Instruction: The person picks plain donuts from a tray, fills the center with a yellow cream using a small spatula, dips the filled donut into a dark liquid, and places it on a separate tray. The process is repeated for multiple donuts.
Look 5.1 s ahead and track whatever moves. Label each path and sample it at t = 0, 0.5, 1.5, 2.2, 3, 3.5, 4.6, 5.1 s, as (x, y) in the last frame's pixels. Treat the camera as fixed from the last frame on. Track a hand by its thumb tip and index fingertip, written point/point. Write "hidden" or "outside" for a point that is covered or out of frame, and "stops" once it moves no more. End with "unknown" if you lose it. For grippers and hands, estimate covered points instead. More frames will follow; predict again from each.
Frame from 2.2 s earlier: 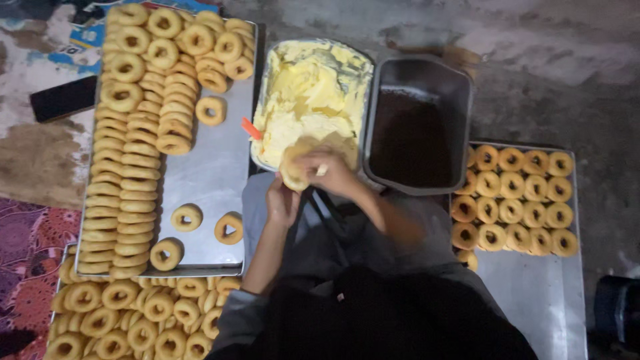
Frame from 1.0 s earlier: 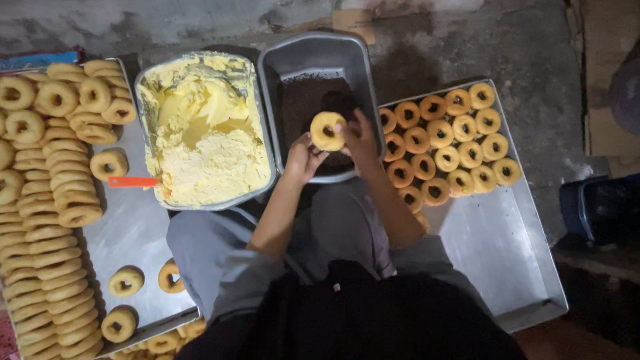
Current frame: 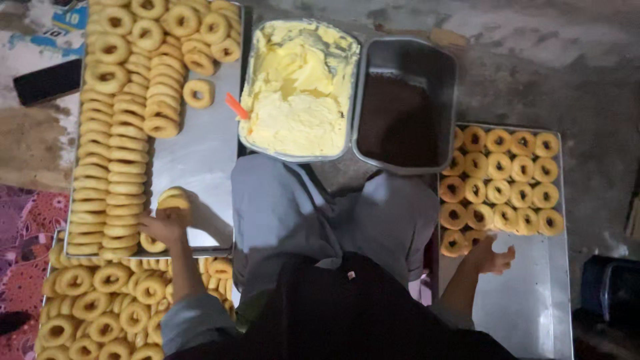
golden ring donut: (173, 207) (211, 174) (300, 131) (278, 145) (405, 143) (417, 131) (507, 237) hidden
golden ring donut: (174, 195) (199, 165) (266, 162) (264, 161) (352, 148) (388, 131) hidden hidden
golden ring donut: (152, 240) (152, 240) (152, 240) (152, 240) (152, 240) (152, 240) (151, 232) (154, 218)
left hand: (166, 200)/(142, 205) (210, 170)/(188, 163) (238, 156)/(265, 150) (249, 165)/(260, 152) (340, 151)/(348, 143) (377, 125)/(385, 126) (188, 216)/(173, 213) (158, 210)/(142, 226)
right hand: (498, 231)/(517, 246) (368, 169)/(373, 160) (285, 143)/(280, 129) (282, 166)/(271, 157) (404, 140)/(404, 135) (421, 143)/(423, 135) (513, 234)/(513, 237) (507, 211)/(522, 214)

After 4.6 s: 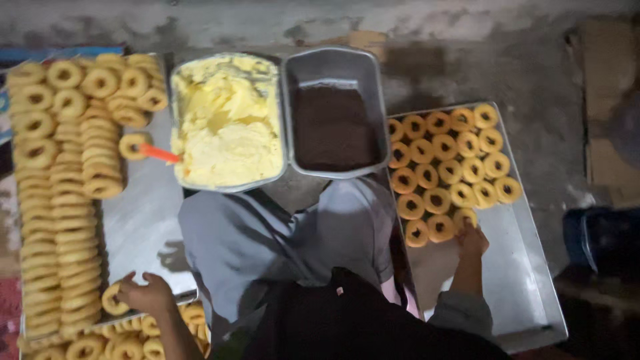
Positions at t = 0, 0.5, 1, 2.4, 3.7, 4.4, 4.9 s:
golden ring donut: (465, 219) hidden hidden (453, 224) stops
golden ring donut: (116, 298) (120, 284) hidden (207, 206) (211, 202) (248, 192) (328, 149)
golden ring donut: (103, 188) (103, 188) (80, 169) (222, 147) (203, 189) (241, 177) (351, 142)
left hand: (144, 274)/(127, 274) (117, 275)/(104, 294) (86, 181)/(65, 171) (167, 205)/(191, 198) (182, 205)/(197, 188) (229, 190)/(237, 177) (323, 154)/(320, 145)
right hand: (469, 215)/(471, 217) (449, 195)/(463, 195) (392, 183)/(403, 179) (218, 157)/(211, 148) (211, 199)/(203, 190) (254, 186)/(250, 178) (361, 143)/(358, 138)

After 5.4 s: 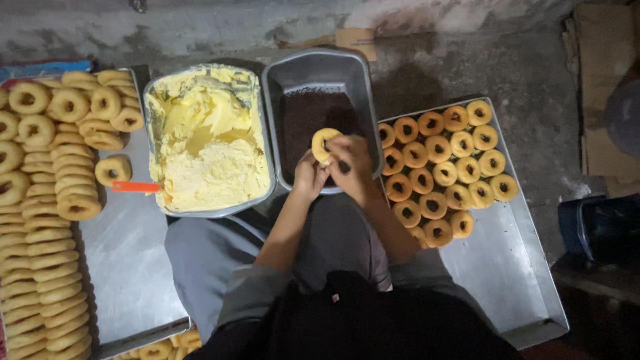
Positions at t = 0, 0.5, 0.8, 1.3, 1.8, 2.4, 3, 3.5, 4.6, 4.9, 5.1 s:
golden ring donut: (327, 145) (471, 190) (486, 223) (479, 226) stops
bunch of plain donuts: (45, 333) (45, 333) (45, 333) (45, 333) outside (110, 277) (110, 223) stops
bunch of plain donuts: (10, 317) (10, 317) (10, 317) (10, 317) (10, 317) (10, 317) (12, 309) (112, 286) stops
golden ring donut: hidden hidden hidden hidden hidden hidden hidden hidden (179, 304) (217, 285) (207, 268)
golden ring donut: hidden hidden hidden hidden hidden hidden hidden hidden (164, 301) (242, 255) (257, 225)
left hand: (317, 151)/(326, 146) (288, 172)/(292, 169) (240, 213)/(247, 210) (67, 331)/outside (4, 355)/outside (124, 249)/(100, 274) (31, 268)/outside (133, 261)/(120, 253) (178, 304)/(156, 299) (214, 283)/(194, 265) (205, 266)/(198, 255)
right hand: (335, 155)/(337, 143) (465, 194)/(467, 188) (493, 217)/(491, 214) (495, 208)/(512, 219) (432, 194)/(446, 190) (396, 183)/(408, 176) (402, 185)/(414, 180) (376, 187)/(381, 181) (334, 218)/(334, 211) (247, 254)/(240, 234) (260, 227)/(256, 212)

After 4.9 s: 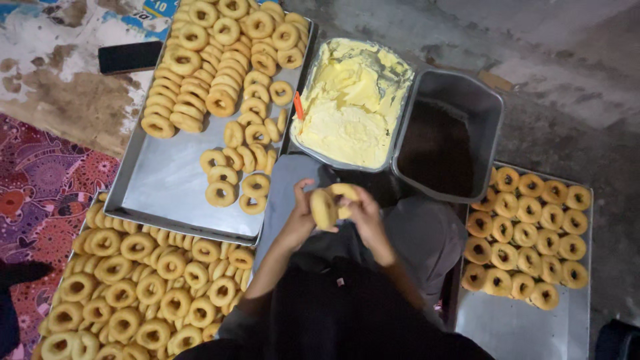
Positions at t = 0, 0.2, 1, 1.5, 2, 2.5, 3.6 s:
golden ring donut: (322, 209) (313, 194) (312, 182) (291, 171) (305, 148) (339, 168) (320, 162)
golden ring donut: (344, 199) (365, 183) (323, 169) (355, 120) (351, 125) (372, 125) (345, 150)
left hand: (322, 206)/(312, 184) (314, 191)/(310, 180) (307, 179)/(307, 171) (268, 165)/(284, 161) (315, 159)/(302, 154) (323, 167)/(336, 159) (304, 160)/(319, 154)
right hand: (351, 200)/(350, 183) (369, 185)/(368, 173) (324, 171)/(326, 159) (355, 125)/(357, 116) (349, 133)/(349, 124) (371, 141)/(372, 130) (344, 168)/(340, 159)

